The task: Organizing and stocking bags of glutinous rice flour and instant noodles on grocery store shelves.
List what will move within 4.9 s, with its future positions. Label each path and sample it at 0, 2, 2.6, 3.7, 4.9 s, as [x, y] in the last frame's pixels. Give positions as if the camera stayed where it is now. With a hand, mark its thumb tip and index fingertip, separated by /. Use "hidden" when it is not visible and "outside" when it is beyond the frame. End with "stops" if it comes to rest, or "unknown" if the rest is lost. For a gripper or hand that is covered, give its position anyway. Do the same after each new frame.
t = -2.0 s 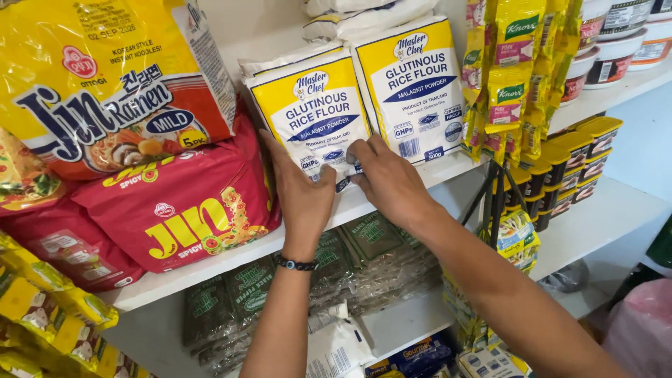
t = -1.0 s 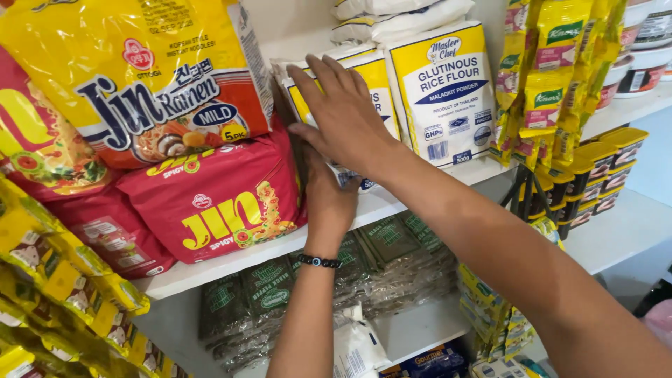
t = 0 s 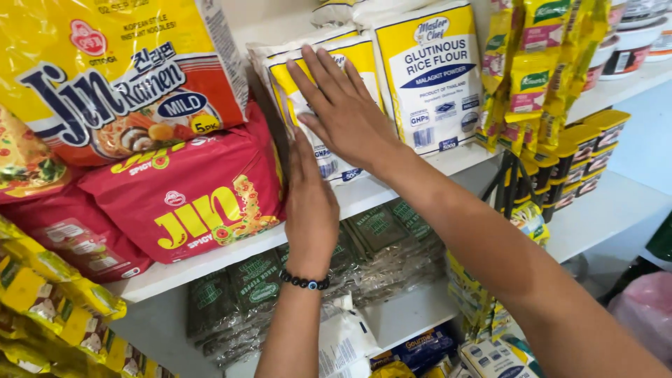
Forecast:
yellow and white glutinous rice flour bag: [340, 343] [327, 349] [330, 353] [331, 354] [357, 352]
left hand: [321, 183]/[293, 131] outside outside/[311, 357] outside/[312, 357] outside/[355, 356]
right hand: [299, 120]/[293, 63] [372, 350]/[375, 333] outside/[377, 369] outside/[349, 357] [413, 365]/[405, 343]

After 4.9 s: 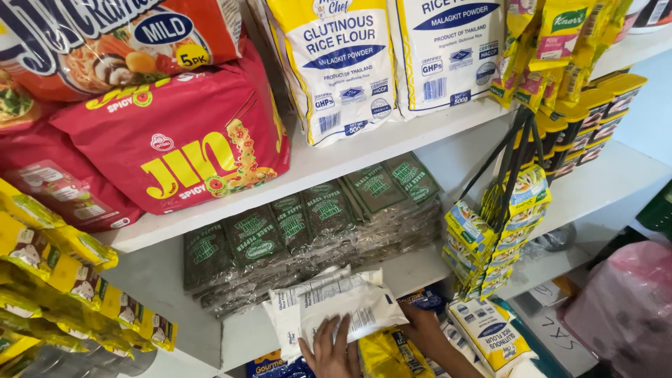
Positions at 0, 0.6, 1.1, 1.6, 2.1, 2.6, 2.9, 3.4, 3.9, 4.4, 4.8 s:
yellow and white glutinous rice flour bag: [346, 311] [344, 302] [343, 302] [339, 295] [324, 299] [336, 296] [352, 292] [374, 302] [386, 349] [386, 341] [357, 316]
left hand: [351, 343]/[344, 315] [349, 333]/[338, 310] [349, 331]/[337, 309] [332, 326]/[317, 312] [309, 323]/[301, 311] [316, 325]/[323, 304] [324, 323]/[320, 309] [327, 333]/[307, 321] [359, 353]/[350, 323] [365, 350]/[360, 321] [338, 330]/[332, 309]
right hand: [399, 324]/[393, 304] [379, 323]/[382, 320] [376, 317]/[376, 298] [369, 318]/[368, 283] [370, 320]/[370, 287] [366, 335]/[364, 312] [393, 306]/[388, 292] [421, 294]/[413, 282] [400, 328]/[396, 309] [403, 299]/[415, 257] [391, 321]/[399, 278]

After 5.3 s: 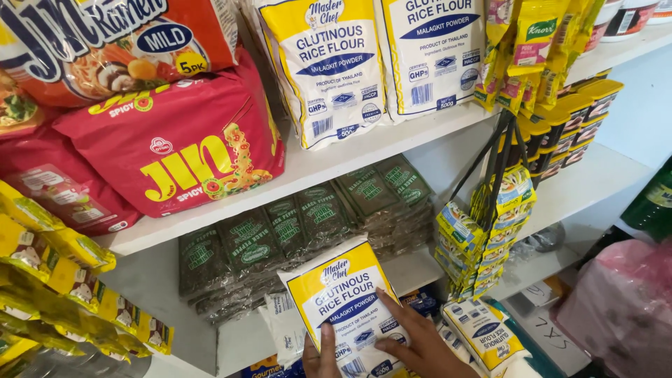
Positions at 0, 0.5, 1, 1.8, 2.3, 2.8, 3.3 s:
yellow and white glutinous rice flour bag: [348, 310] [349, 309] [349, 309] [370, 293] [382, 294] [406, 241] [387, 171]
left hand: [327, 324]/[325, 307] [328, 323]/[327, 306] [330, 323]/[329, 305] [370, 336]/[341, 298] [377, 336]/[348, 296] [398, 316]/[361, 266] [394, 279]/[371, 202]
right hand: [379, 346]/[379, 289] [382, 344]/[371, 310] [386, 339]/[371, 324] [405, 322]/[394, 314] [422, 326]/[408, 319] [451, 278]/[435, 268] [450, 208]/[433, 192]

